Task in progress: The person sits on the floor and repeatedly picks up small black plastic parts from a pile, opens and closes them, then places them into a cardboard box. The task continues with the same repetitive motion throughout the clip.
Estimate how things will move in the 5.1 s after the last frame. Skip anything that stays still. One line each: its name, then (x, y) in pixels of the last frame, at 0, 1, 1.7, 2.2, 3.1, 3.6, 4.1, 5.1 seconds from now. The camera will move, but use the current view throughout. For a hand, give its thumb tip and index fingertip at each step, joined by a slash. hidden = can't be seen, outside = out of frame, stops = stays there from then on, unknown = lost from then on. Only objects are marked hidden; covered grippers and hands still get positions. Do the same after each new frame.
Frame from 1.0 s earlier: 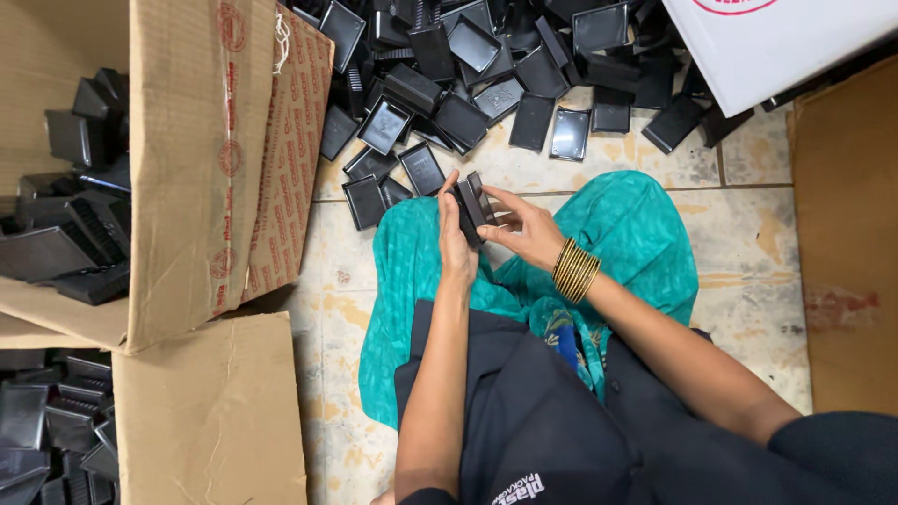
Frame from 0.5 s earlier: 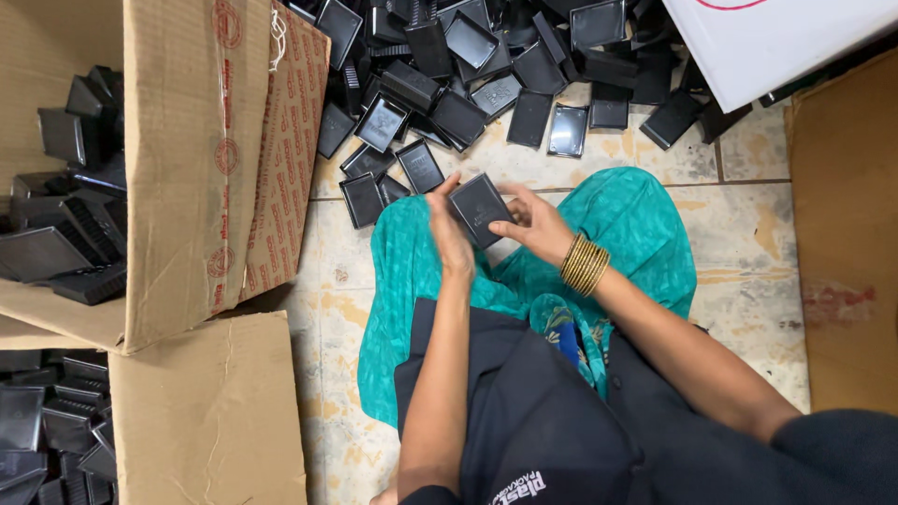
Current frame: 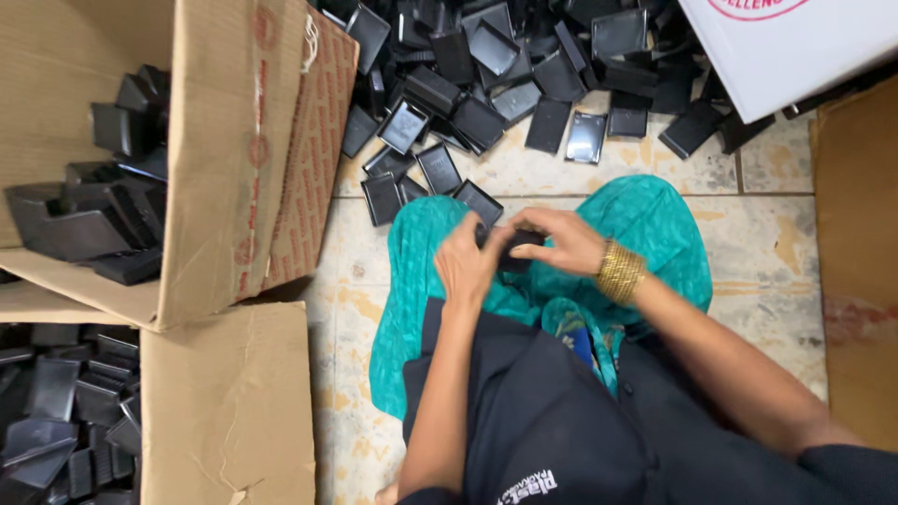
black plastic case: hidden (418, 103) (520, 184) (546, 202) (531, 210) (531, 208) (530, 212) (230, 331)
left hand: (493, 223)/(478, 233) (435, 94)/(386, 90) (496, 182)/(492, 162) (540, 189)/(545, 174) (484, 192)/(528, 174) (492, 190)/(527, 171) (497, 192)/(524, 172) (237, 375)/(261, 349)
right hand: (513, 256)/(509, 230) (576, 187)/(580, 185) (570, 182)/(578, 184) (560, 208)/(558, 190) (535, 236)/(551, 206) (538, 234)/(548, 173) (529, 246)/(536, 177) (584, 226)/(579, 181)

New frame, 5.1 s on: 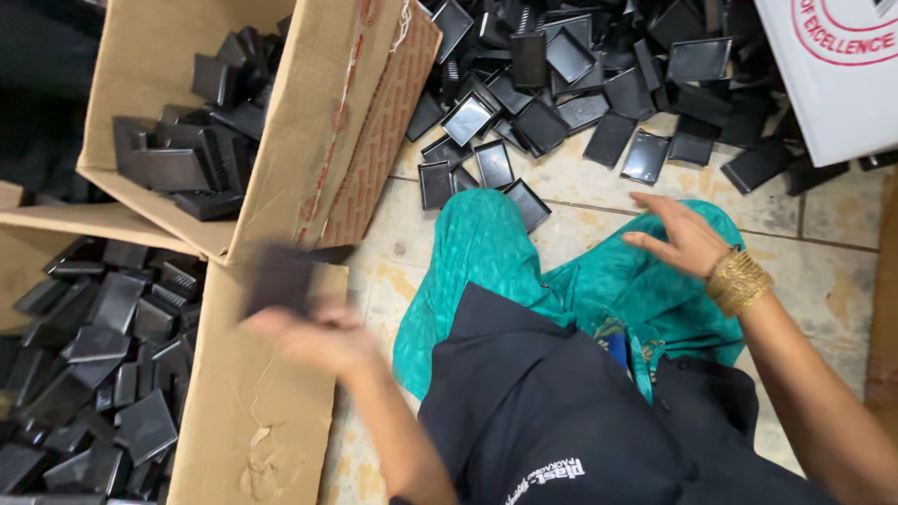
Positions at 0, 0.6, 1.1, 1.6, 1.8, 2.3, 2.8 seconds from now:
black plastic case half: hidden hidden (528, 127) (535, 248) (525, 241) (534, 234) (537, 232)
black plastic case half: (542, 126) (542, 126) (542, 126) (584, 133) (594, 140) (683, 227) (665, 218)
left hand: (281, 321)/(303, 303) (462, 148)/(408, 131) (530, 128)/(518, 123) (507, 229)/(522, 214) (488, 220)/(515, 201) (505, 209)/(529, 188) (516, 208)/(533, 186)
right hand: (629, 243)/(631, 199) (626, 228)/(628, 225) (622, 216)/(627, 210) (596, 164)/(590, 134) (601, 157)/(608, 140) (701, 241)/(717, 220) (644, 248)/(681, 216)

